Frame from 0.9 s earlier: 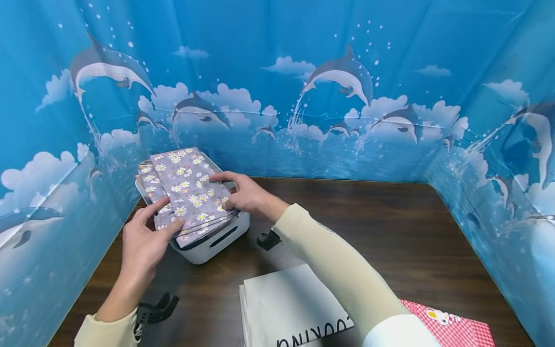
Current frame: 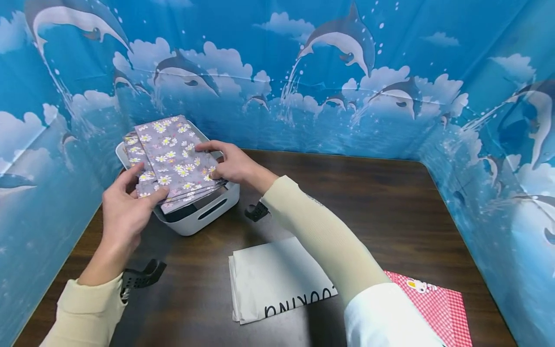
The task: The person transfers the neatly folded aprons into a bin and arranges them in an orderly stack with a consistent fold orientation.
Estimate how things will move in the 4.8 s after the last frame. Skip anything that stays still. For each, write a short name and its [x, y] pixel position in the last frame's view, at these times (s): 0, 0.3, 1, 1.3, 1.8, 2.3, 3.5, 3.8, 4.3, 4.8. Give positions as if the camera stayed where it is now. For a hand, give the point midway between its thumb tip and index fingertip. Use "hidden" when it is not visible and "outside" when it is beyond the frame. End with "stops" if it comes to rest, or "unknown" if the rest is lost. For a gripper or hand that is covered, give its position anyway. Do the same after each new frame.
purple floral apron: [174, 162] [175, 161] [170, 159] [169, 157] [169, 156] [170, 156] [190, 180] stops
left hand: [149, 174] [149, 175] [151, 174] [151, 173] [153, 171] [152, 170] [158, 174] [176, 172] [223, 174] [259, 187]
right hand: [198, 162] [197, 161] [196, 159] [195, 157] [198, 156] [198, 155] [225, 150] [238, 151] [264, 155] [296, 170]

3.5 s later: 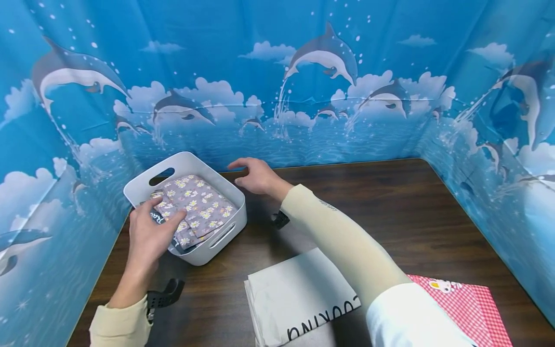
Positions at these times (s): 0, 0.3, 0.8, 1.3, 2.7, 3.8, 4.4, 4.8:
white apron with COOKING lettering: [300, 297] [300, 297] [300, 297] [300, 297] [315, 290] [308, 278] stops
left hand: [163, 206] [180, 201] [225, 198] [261, 205] [295, 266] [290, 266] stops
right hand: [225, 174] [238, 173] [263, 173] [296, 183] [323, 248] [327, 248] [321, 238] [318, 238]

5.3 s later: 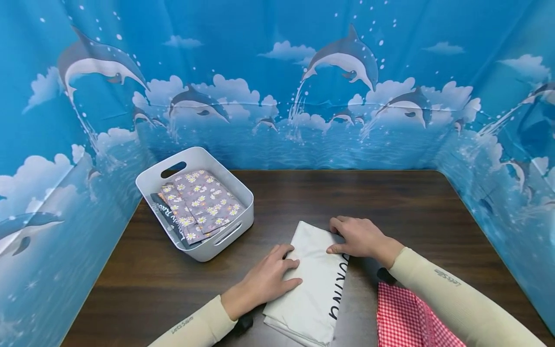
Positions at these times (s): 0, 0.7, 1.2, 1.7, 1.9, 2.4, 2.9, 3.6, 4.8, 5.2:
white apron with COOKING lettering: [310, 281] [313, 281] [317, 273] [318, 265] [317, 261] [317, 250] [316, 240] [316, 240] [310, 237] [311, 238]
left hand: [293, 272] [295, 274] [295, 270] [295, 264] [295, 260] [294, 249] [292, 238] [292, 238] [284, 229] [283, 230]
right hand: [323, 243] [324, 241] [320, 237] [317, 234] [317, 233] [318, 229] [319, 221] stops

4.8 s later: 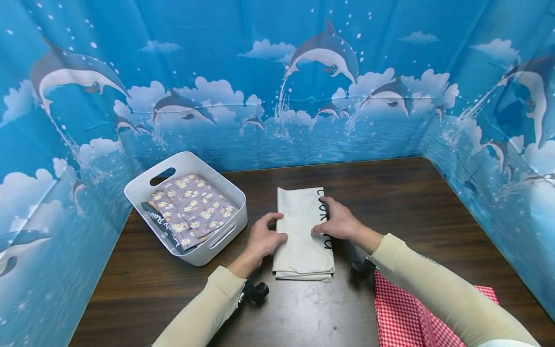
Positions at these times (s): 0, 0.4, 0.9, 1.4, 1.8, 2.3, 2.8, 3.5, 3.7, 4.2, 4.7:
white apron with COOKING lettering: [303, 232] [304, 233] [304, 233] [305, 232] [304, 232] [304, 231] [303, 220] [296, 190] [296, 190] [285, 187] [260, 188]
left hand: [278, 227] [277, 228] [279, 229] [279, 229] [279, 228] [279, 229] [276, 214] [267, 184] [267, 184] [255, 184] [229, 185]
right hand: [310, 213] [308, 215] [305, 216] [307, 220] [307, 220] [309, 222] [309, 209] [307, 180] [306, 180] [295, 177] [272, 180]

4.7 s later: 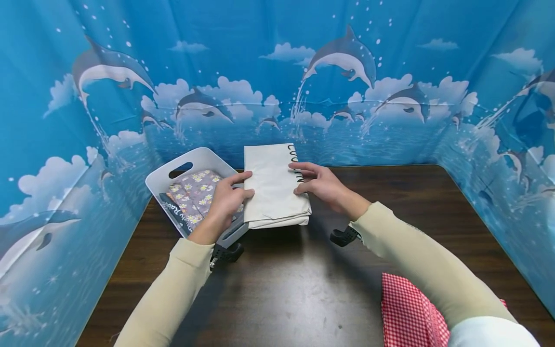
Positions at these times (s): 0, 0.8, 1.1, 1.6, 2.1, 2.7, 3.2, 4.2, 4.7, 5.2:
white apron with COOKING lettering: [274, 185] [243, 188] [237, 190] [218, 189] [203, 191] [195, 193] [195, 181] [196, 182] [195, 182] [208, 201]
left hand: [245, 181] [214, 186] [206, 187] [187, 191] [172, 195] [164, 198] [167, 187] stops
right hand: [286, 178] [256, 189] [249, 191] [235, 191] [221, 190] [214, 191] [217, 178] [218, 178] [217, 176] [229, 170]

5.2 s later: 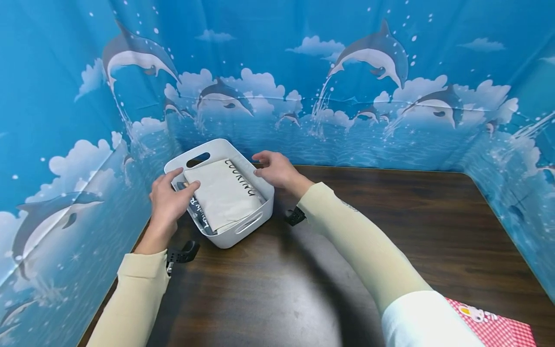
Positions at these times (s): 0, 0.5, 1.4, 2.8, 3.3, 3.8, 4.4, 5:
red gingham apron: [486, 325] [486, 325] [486, 325] [486, 325] [486, 325] [486, 325] [468, 315] [439, 294]
left hand: [183, 175] [194, 173] [241, 174] [307, 215] [359, 258] [376, 287] [399, 317] [368, 286]
right hand: [247, 164] [262, 164] [313, 168] [383, 242] [395, 260] [396, 266] [411, 278] [402, 248]

